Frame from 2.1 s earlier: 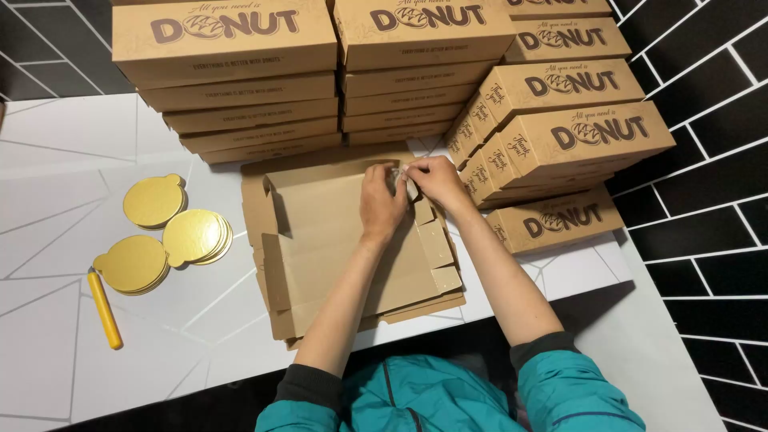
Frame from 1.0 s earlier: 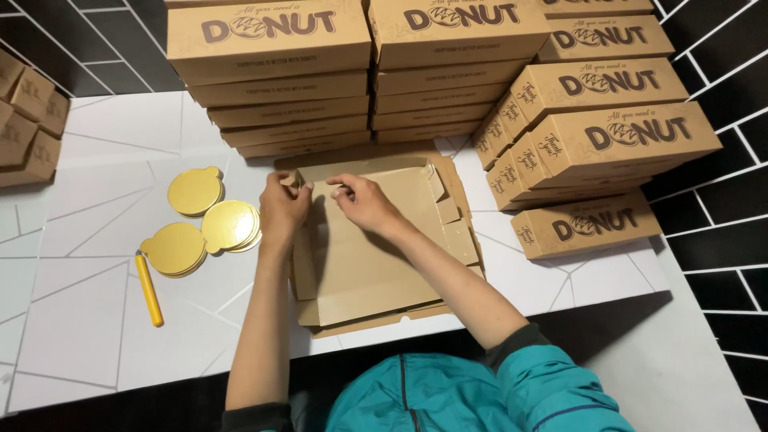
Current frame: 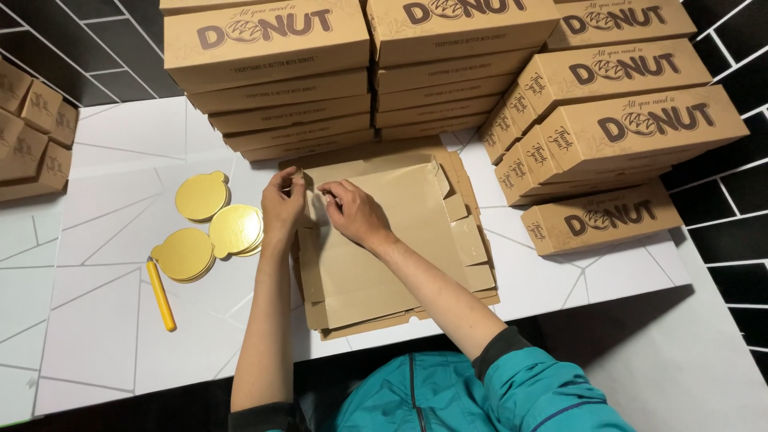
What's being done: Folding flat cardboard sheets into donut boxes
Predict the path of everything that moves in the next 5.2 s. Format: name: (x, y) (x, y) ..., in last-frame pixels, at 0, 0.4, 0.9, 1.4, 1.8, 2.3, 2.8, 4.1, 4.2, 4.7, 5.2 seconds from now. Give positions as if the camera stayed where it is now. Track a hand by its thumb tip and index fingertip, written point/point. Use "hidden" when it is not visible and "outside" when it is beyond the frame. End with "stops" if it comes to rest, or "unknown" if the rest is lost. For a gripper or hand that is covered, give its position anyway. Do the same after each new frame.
left hand: (298, 177)/(292, 167) (300, 169)/(299, 172) (304, 185)/(292, 176) (308, 186)/(298, 182) (311, 186)/(303, 183) (286, 184)/(275, 176) (293, 190)/(295, 197) (304, 188)/(304, 193) (306, 187)/(306, 193) (297, 185)/(298, 188) (298, 184)/(301, 186)
right hand: (330, 201)/(320, 190) (330, 202)/(320, 193) (325, 201)/(317, 192) (311, 192)/(310, 193) (309, 192)/(310, 192) (309, 185)/(311, 187) (312, 192)/(310, 191) (312, 195)/(309, 186) (311, 196)/(309, 188) (308, 205)/(306, 199) (310, 199)/(309, 190)

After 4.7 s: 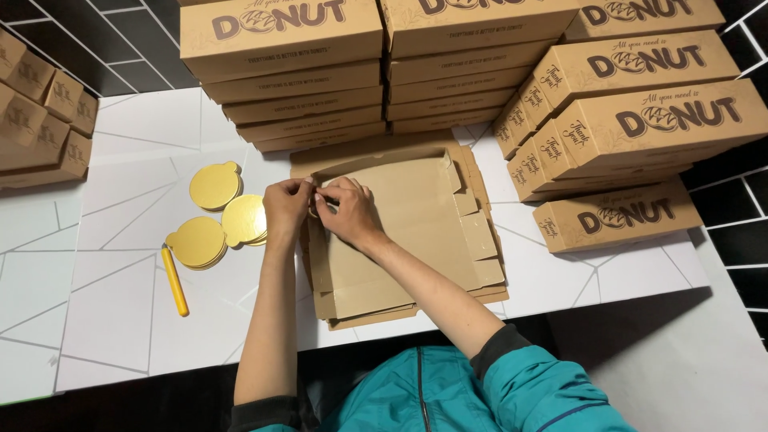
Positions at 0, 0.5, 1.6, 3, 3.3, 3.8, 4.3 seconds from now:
left hand: (308, 179)/(309, 182) (309, 178)/(312, 181) (462, 270)/(458, 245) (464, 229)/(461, 215) (469, 232)/(461, 225) (463, 227)/(462, 229) (463, 214)/(458, 228)
right hand: (318, 199)/(316, 193) (320, 193)/(319, 184) (470, 214)/(478, 216) (471, 227)/(470, 229) (465, 233)/(466, 230) (472, 238)/(470, 233) (463, 246)/(475, 238)

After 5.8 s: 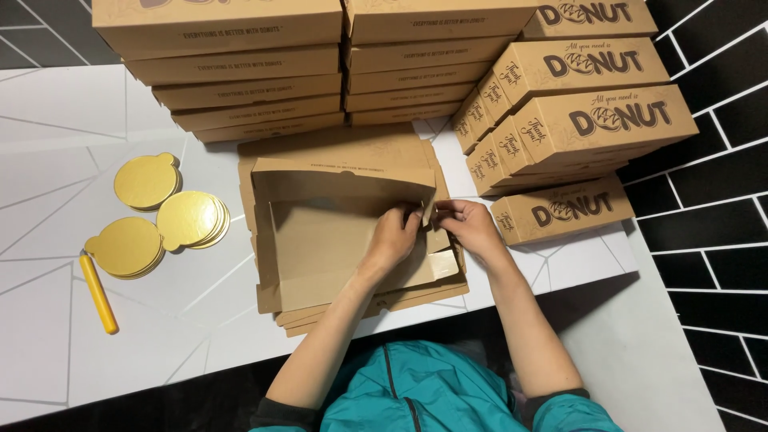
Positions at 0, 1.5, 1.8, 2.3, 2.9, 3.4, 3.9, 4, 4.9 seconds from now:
left hand: (420, 211)/(413, 225) (427, 231)/(416, 234) (423, 227)/(417, 222) (426, 223)/(420, 220) (426, 227)/(414, 225) (421, 242)/(420, 226) (277, 237)/(258, 221) (275, 242)/(261, 222) (276, 222)/(274, 225)
right hand: (435, 223)/(429, 205) (438, 223)/(433, 218) (434, 221)/(429, 217) (433, 221)/(430, 217) (432, 225)/(429, 217) (432, 221)/(427, 214) (436, 214)/(431, 206) (419, 224)/(413, 215) (303, 258)/(299, 225)

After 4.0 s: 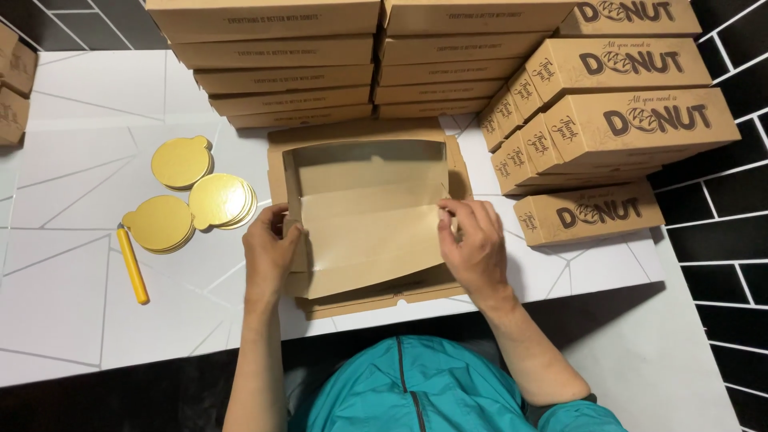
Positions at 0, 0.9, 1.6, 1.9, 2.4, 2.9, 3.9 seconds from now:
brown cardboard donut box blank: (367, 216) (378, 218) (376, 213) (377, 211) (378, 220) stops
left hand: (299, 226)/(287, 207) (302, 207)/(299, 209) (305, 209)/(296, 212) (290, 204)/(289, 210) (294, 226)/(293, 230) (298, 230)/(301, 224) (284, 225)/(279, 214)
right hand: (442, 215)/(437, 207) (326, 243)/(323, 211) (311, 242)/(313, 215) (317, 239)/(315, 214) (285, 226)/(301, 220) (284, 220)/(292, 223) (297, 220)/(301, 230)

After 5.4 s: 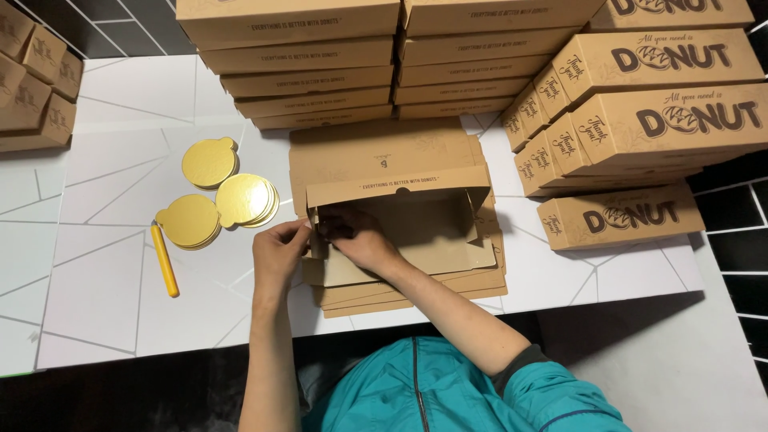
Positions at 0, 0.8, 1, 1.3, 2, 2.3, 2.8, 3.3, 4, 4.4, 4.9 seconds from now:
left hand: (312, 224)/(311, 222) (322, 226)/(314, 219) (319, 221)/(313, 221) (319, 233)/(313, 224) (315, 233)/(317, 225) (317, 227)/(318, 228) (326, 236)/(282, 214) (481, 281)/(463, 250) (468, 243)/(455, 232) (474, 245)/(462, 224) (467, 238)/(465, 227)
right hand: (306, 230)/(323, 213) (318, 225)/(325, 220) (327, 240)/(341, 252) (316, 230)/(333, 239) (321, 237)/(339, 252) (314, 234)/(322, 222) (360, 222)/(358, 221) (470, 230)/(481, 227) (472, 230)/(470, 224) (472, 231)/(474, 214) (474, 234)/(468, 228)

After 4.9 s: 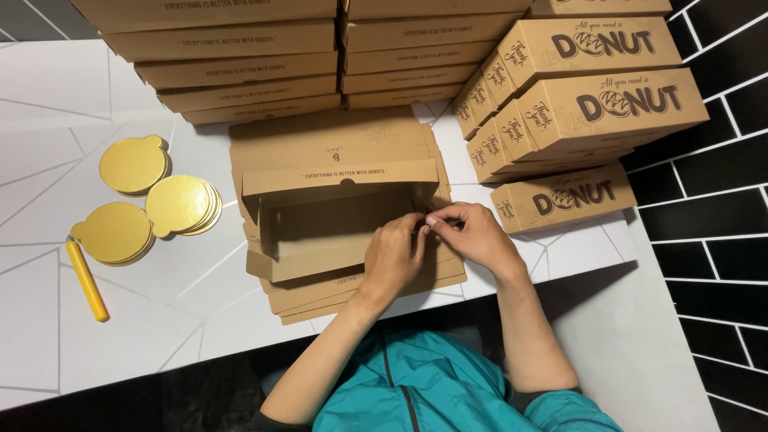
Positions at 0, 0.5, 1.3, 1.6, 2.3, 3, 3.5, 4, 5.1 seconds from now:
left hand: (426, 228)/(424, 217) (428, 234)/(421, 218) (433, 231)/(421, 230) (433, 233)/(421, 233) (430, 221)/(417, 224) (430, 216)/(411, 236) (429, 227)/(414, 223) (424, 229)/(422, 229) (261, 252)/(235, 240)
right hand: (433, 224)/(427, 218) (430, 221)/(430, 218) (432, 224)/(431, 222) (430, 219)/(432, 211) (426, 214)/(423, 221) (431, 221)/(429, 220) (425, 222)/(421, 219) (429, 219)/(428, 212) (386, 245)/(386, 235)

